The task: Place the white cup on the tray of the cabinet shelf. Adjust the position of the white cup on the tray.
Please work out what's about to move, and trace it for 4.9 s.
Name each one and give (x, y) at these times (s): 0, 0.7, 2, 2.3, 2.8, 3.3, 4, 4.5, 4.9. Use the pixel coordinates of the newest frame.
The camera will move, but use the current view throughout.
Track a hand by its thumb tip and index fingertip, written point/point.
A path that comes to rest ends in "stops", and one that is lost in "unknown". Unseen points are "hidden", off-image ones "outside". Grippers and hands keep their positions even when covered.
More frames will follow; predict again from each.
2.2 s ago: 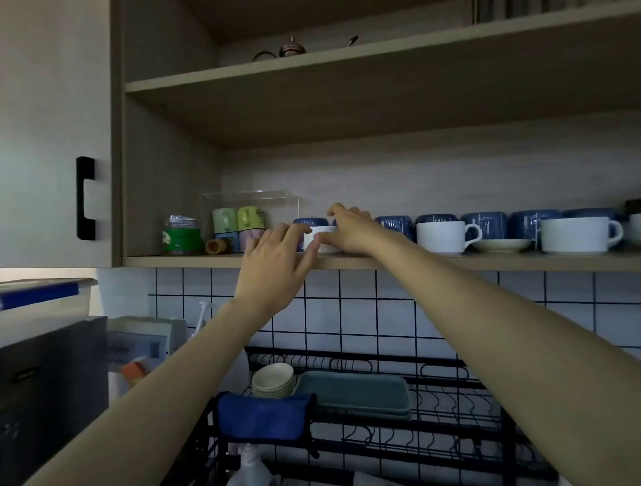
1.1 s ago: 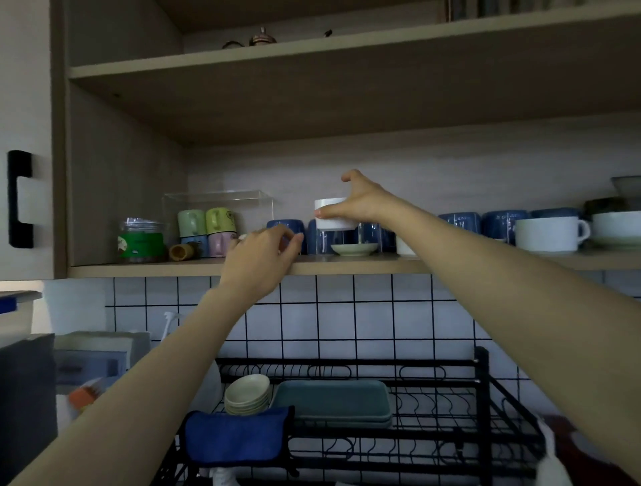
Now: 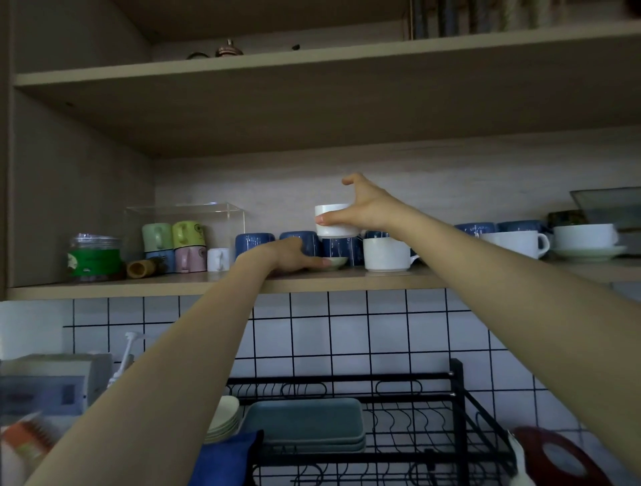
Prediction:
white cup: (337, 220) (284, 241) (281, 252) (288, 252) (304, 251) (311, 250) stops
pale green saucer: (330, 263) (283, 267) (285, 269) (292, 268) (306, 268) (317, 266) stops
white cup: (387, 253) (387, 253) (387, 253) (387, 253) (387, 253) (387, 253) (397, 254) (457, 214) (495, 202)
left hand: (332, 260)/(306, 260) (276, 269)/(266, 247) (278, 263)/(270, 266) (292, 259)/(275, 265) (310, 257)/(284, 272) (322, 221)/(315, 246) (356, 227)/(349, 255) (416, 231)/(408, 232) (467, 252)/(434, 254)
right hand: (318, 216)/(344, 177) (260, 235)/(293, 201) (273, 227)/(298, 217) (301, 216)/(313, 200) (334, 239)/(322, 213) (367, 241)/(383, 207) (370, 256)/(392, 213) (422, 218)/(437, 173) (457, 205)/(475, 162)

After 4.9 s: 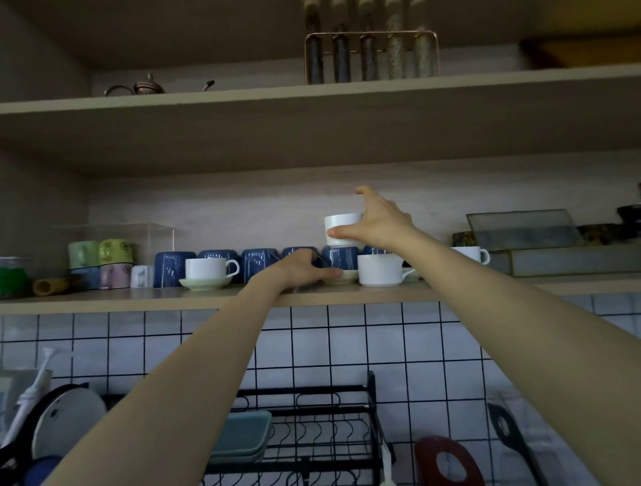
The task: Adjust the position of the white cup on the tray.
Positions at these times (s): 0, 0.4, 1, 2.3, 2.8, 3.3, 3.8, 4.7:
white cup: (345, 229) (356, 227) (306, 236) (299, 265) (300, 266) (301, 265) (300, 265) (295, 265)
cream saucer: (343, 277) (340, 276) (305, 278) (302, 280) (306, 279) (308, 279) (306, 279) (300, 277)
left hand: (345, 272)/(327, 273) (347, 272)/(328, 277) (302, 278)/(291, 269) (301, 278)/(278, 296) (298, 272)/(283, 291) (299, 273)/(283, 292) (298, 273)/(277, 290) (296, 272)/(274, 285)
right hand: (327, 230)/(356, 190) (338, 227)/(366, 189) (291, 238)/(320, 194) (282, 266)/(309, 244) (289, 253)/(312, 262) (300, 237)/(310, 257) (322, 231)/(333, 244) (327, 241)/(325, 249)

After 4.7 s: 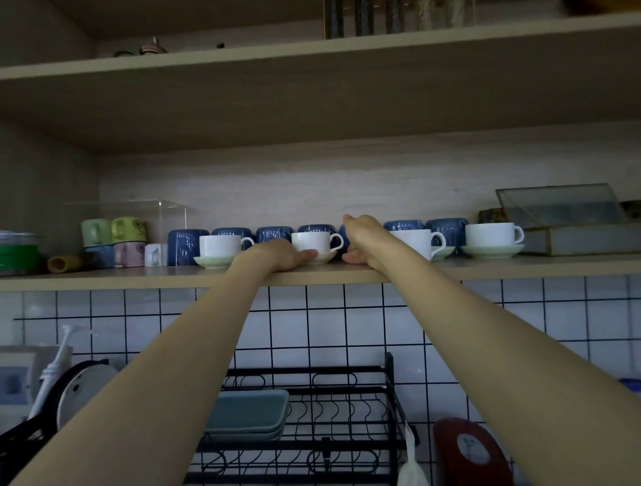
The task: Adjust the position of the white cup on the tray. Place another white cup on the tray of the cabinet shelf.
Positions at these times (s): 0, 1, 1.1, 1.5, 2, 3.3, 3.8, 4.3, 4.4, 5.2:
cream saucer: (316, 258) (293, 257) stops
white cup: (413, 243) (413, 243) (413, 243) (420, 245) (440, 232) (498, 218) (458, 223) (414, 231) (412, 233) (399, 240)
pale green saucer: (444, 253) (444, 253) (444, 253) (444, 253) (444, 253) (442, 252) (410, 254) (402, 255) (401, 256) (397, 257)
left hand: (314, 250)/(290, 264) (366, 232)/(362, 238) (369, 233)/(365, 240) (365, 233)/(362, 241) (375, 237)/(372, 245) (442, 249)/(409, 245) (403, 249)/(375, 238) (388, 256)/(356, 271) stops
right hand: (346, 218)/(345, 226) (401, 251)/(441, 208) (397, 252)/(434, 220) (399, 247)/(421, 239) (411, 232)/(438, 241) (454, 223)/(475, 218) (421, 223)/(441, 225) (386, 230)/(406, 235) (385, 233)/(404, 237) (399, 218)/(406, 237)

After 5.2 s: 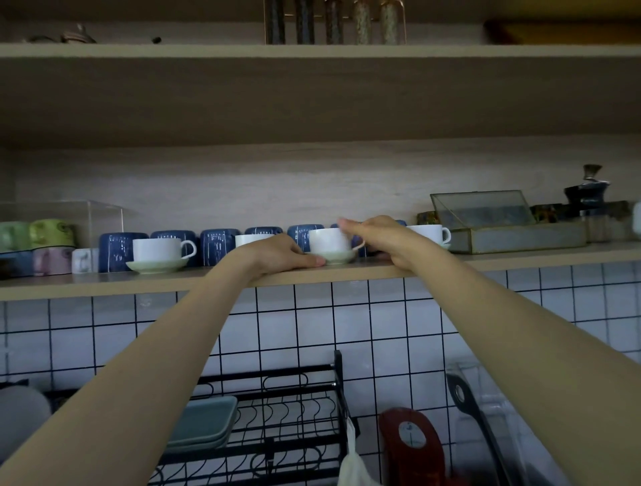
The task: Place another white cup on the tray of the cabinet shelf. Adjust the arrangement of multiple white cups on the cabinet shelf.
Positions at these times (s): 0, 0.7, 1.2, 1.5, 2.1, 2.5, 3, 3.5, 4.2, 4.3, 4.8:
white cup: (330, 241) (329, 242) (329, 242) (329, 241) (330, 242) (331, 241) (337, 240) (336, 240) (340, 240) (340, 240) (348, 240)
pale green saucer: (330, 258) (332, 258) (332, 258) (332, 258) (332, 258) (333, 258) (337, 256) (338, 256) (342, 255) (342, 255) (348, 255)
left hand: (326, 255)/(298, 276) (326, 255)/(299, 275) (326, 255)/(299, 274) (327, 253)/(299, 274) (330, 254)/(304, 269) (335, 254)/(307, 244) (345, 254)/(314, 245) (349, 256)/(316, 237) (352, 255)/(320, 237) (351, 253)/(318, 239) (353, 248)/(327, 239)
right hand: (338, 220)/(347, 238) (357, 235)/(356, 241) (356, 233)/(358, 237) (359, 235)/(359, 240) (357, 236)/(361, 241) (364, 233)/(361, 235) (375, 231)/(374, 230) (371, 229)/(369, 231) (418, 237)/(446, 214) (417, 244)/(446, 217) (424, 245)/(450, 220)

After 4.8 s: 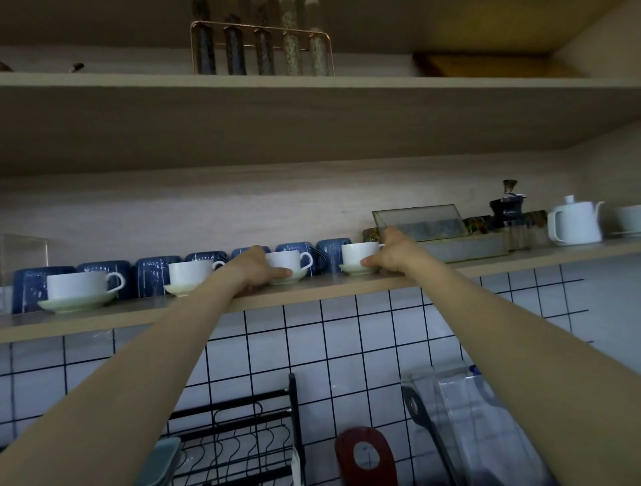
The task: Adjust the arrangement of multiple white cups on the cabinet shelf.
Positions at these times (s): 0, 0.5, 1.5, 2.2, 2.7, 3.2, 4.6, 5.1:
white cup: (190, 274) (190, 274) (190, 274) (190, 274) (190, 274) (190, 274) (226, 269) (243, 266)
cream saucer: (182, 290) (182, 290) (182, 290) (182, 290) (182, 290) (182, 290) (222, 287) (241, 284)
white cup: (283, 263) (306, 259) (311, 259) (311, 259) (309, 259) (302, 259) stops
pale green saucer: (286, 278) (309, 274) (314, 274) (314, 274) (311, 275) hidden (285, 279) (285, 279)
pale green saucer: (359, 269) (359, 269) (356, 269) (357, 270) (358, 270) (375, 265) stops
left hand: (291, 270)/(268, 262) (314, 268)/(287, 259) (324, 266)/(295, 253) (322, 267)/(296, 257) (317, 259)/(287, 247) (215, 260)/(199, 262) (245, 279)/(225, 281) (263, 277)/(236, 275)
right hand: (361, 263)/(386, 237) (362, 263)/(383, 239) (354, 268)/(382, 239) (355, 270)/(382, 241) (366, 259)/(379, 238) (251, 275)/(263, 281) (300, 274)/(311, 273) (302, 281)/(318, 274)

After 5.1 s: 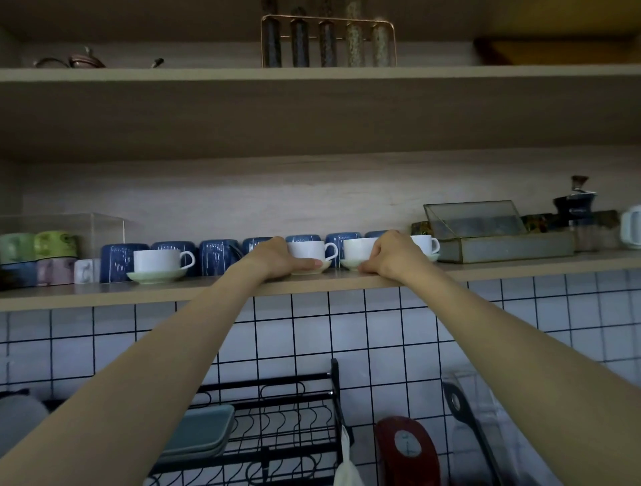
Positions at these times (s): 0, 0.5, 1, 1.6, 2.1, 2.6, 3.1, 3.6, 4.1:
white cup: (157, 262) (157, 262) (157, 262) (156, 261) (168, 261) (227, 257) (243, 256) stops
pale green saucer: (157, 277) (157, 277) (157, 277) (161, 276) (171, 276) (230, 272) (245, 271) stops
left hand: (322, 263)/(294, 260) (316, 265)/(296, 257) (299, 251)/(271, 236) (165, 277)/(135, 247) (177, 280)/(157, 282) (235, 275)/(218, 273) (252, 271)/(233, 273) (259, 266)/(239, 268) (260, 269)/(245, 267)
right hand: (359, 269)/(373, 263) (360, 269)/(374, 261) (343, 260)/(353, 262) (231, 265)/(242, 276) (261, 266)/(272, 273) (317, 261)/(319, 268) (326, 255)/(319, 255) (325, 254)/(323, 261) (324, 256)/(332, 264)

